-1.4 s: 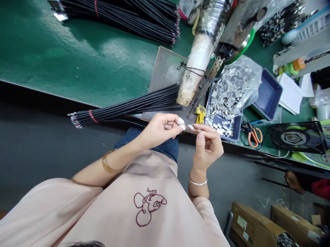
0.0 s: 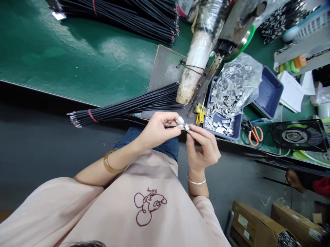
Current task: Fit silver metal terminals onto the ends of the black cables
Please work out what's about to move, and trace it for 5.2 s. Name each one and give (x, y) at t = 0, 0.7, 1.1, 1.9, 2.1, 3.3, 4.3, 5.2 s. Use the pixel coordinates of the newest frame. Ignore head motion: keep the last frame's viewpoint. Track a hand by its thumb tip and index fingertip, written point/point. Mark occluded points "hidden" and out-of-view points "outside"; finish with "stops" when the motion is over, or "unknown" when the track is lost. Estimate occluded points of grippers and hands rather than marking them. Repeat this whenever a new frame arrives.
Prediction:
black cable: (169, 126) (170, 120) (172, 117) (172, 120) (173, 118) (168, 127) stops
silver metal terminal: (187, 127) (190, 119) (190, 117) (189, 120) (190, 117) (190, 126) (188, 125) (189, 123)
left hand: (183, 129)/(180, 131) (184, 121)/(181, 126) (185, 117)/(182, 123) (183, 123)/(180, 127) (184, 121)/(181, 124) (183, 128)/(176, 141) (178, 132)/(184, 132) (183, 127)/(178, 134)
right hand: (189, 134)/(190, 131) (188, 128)/(188, 128) (189, 124)/(188, 124) (188, 126)/(189, 126) (188, 122)/(188, 122) (194, 127)/(195, 127) (186, 130)/(183, 133) (189, 127)/(189, 127)

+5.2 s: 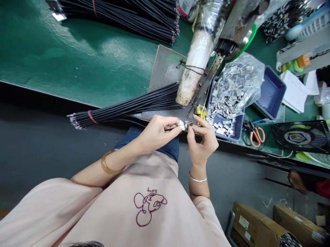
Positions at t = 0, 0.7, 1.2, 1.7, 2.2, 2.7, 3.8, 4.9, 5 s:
black cable: (169, 128) (170, 120) (172, 119) (171, 128) hidden hidden hidden hidden hidden
black cable: hidden hidden hidden hidden (164, 109) (162, 119) (171, 127) (170, 123) (169, 121)
silver metal terminal: hidden hidden hidden hidden hidden (224, 122) (190, 126) (187, 127) (192, 124)
left hand: (183, 127)/(178, 135) (184, 120)/(180, 125) (184, 120)/(182, 124) (182, 129)/(182, 134) (175, 111)/(175, 113) (175, 120)/(180, 121) (184, 130)/(181, 132) (184, 127)/(182, 130) (184, 125)/(183, 129)
right hand: (189, 128)/(189, 128) (189, 125)/(190, 127) (188, 128)/(189, 130) (206, 132)/(205, 132) (221, 125)/(223, 129) (229, 121)/(230, 125) (195, 131)/(194, 130) (192, 134)/(194, 133) (196, 132)/(197, 131)

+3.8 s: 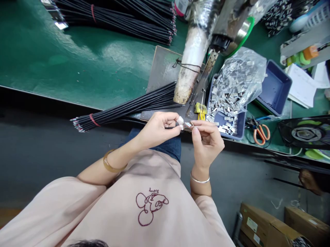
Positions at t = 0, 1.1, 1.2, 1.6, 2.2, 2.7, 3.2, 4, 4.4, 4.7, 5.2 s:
black cable: (169, 126) (169, 123) (168, 121) (169, 119) (171, 117) (171, 117) (172, 120) (172, 131) (167, 130) stops
silver metal terminal: (188, 125) (186, 126) (190, 123) (188, 120) (188, 116) (188, 115) (188, 119) (187, 129) (187, 132) (188, 128) (188, 124)
left hand: (183, 129)/(180, 131) (182, 126)/(180, 129) (182, 124)/(182, 128) (183, 123)/(184, 127) (182, 118)/(182, 122) (182, 119)/(182, 124) (181, 122)/(181, 128) (179, 131)/(179, 135) (181, 134)/(177, 137) (181, 131)/(176, 135) (179, 131)/(177, 135)
right hand: (193, 129)/(193, 129) (191, 132)/(192, 131) (195, 130)/(196, 129) (187, 130)/(187, 131) (188, 125)/(188, 125) (187, 123)/(187, 123) (187, 125)/(188, 125) (189, 130)/(187, 128) (190, 130)/(190, 132) (193, 130)/(191, 130) (185, 129)/(183, 130)

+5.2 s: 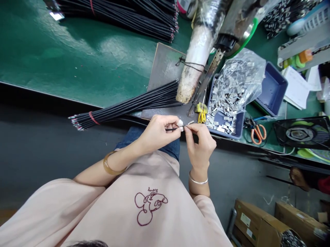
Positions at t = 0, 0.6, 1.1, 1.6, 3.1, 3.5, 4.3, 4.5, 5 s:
black cable: (171, 129) (170, 122) (173, 118) (173, 120) hidden hidden hidden hidden hidden
silver metal terminal: (190, 123) (189, 121) (190, 115) (189, 119) hidden hidden hidden hidden hidden
silver metal terminal: hidden hidden hidden hidden hidden (218, 117) (191, 122) (188, 123) (192, 119)
left hand: (180, 130)/(178, 134) (184, 122)/(182, 126) (185, 117)/(182, 122) (185, 121)/(181, 125) (182, 127)/(181, 131) (185, 127)/(185, 127) (186, 125)/(183, 127) (184, 123)/(182, 125) (185, 124)/(183, 128)
right hand: (186, 129)/(185, 129) (201, 129)/(205, 126) (190, 122)/(189, 123) (193, 127)/(194, 127) (219, 121)/(219, 122) (218, 116)/(218, 118) (191, 128)/(192, 126) (191, 130)/(191, 128) (194, 128)/(195, 129)

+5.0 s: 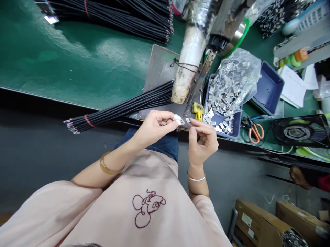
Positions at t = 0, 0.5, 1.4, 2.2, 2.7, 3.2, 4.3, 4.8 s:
black cable: (165, 121) (167, 119) (169, 119) (169, 120) (168, 120) (168, 119) (167, 118) (174, 129)
silver metal terminal: (188, 120) (186, 118) (185, 117) (185, 119) (186, 117) (185, 118) (186, 116) (188, 127)
right hand: (190, 129)/(190, 129) (187, 127)/(186, 127) (187, 123)/(185, 123) (185, 124)/(186, 126) (186, 124)/(187, 124) (186, 125)/(185, 126) (186, 123)/(186, 126) (191, 120)/(193, 124)

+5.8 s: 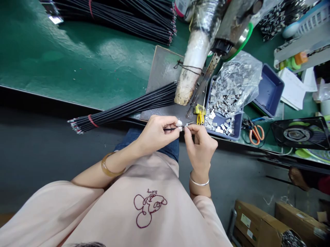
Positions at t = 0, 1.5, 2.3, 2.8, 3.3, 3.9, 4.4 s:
black cable: (170, 129) (170, 121) hidden hidden hidden hidden hidden
black cable: hidden hidden (158, 102) (160, 119) (167, 128) stops
silver metal terminal: hidden hidden hidden (221, 120) (190, 124) (186, 124) (185, 124)
left hand: (179, 130)/(178, 133) (184, 122)/(181, 126) (167, 101)/(171, 98) (175, 121)/(177, 122) (184, 129)/(182, 131) (185, 130)/(183, 134) (183, 132)/(180, 135)
right hand: (186, 130)/(186, 129) (187, 127)/(187, 129) (223, 126)/(225, 130) (224, 119)/(224, 123) (193, 128)/(191, 129) (189, 128)/(187, 128) (191, 132)/(189, 131)

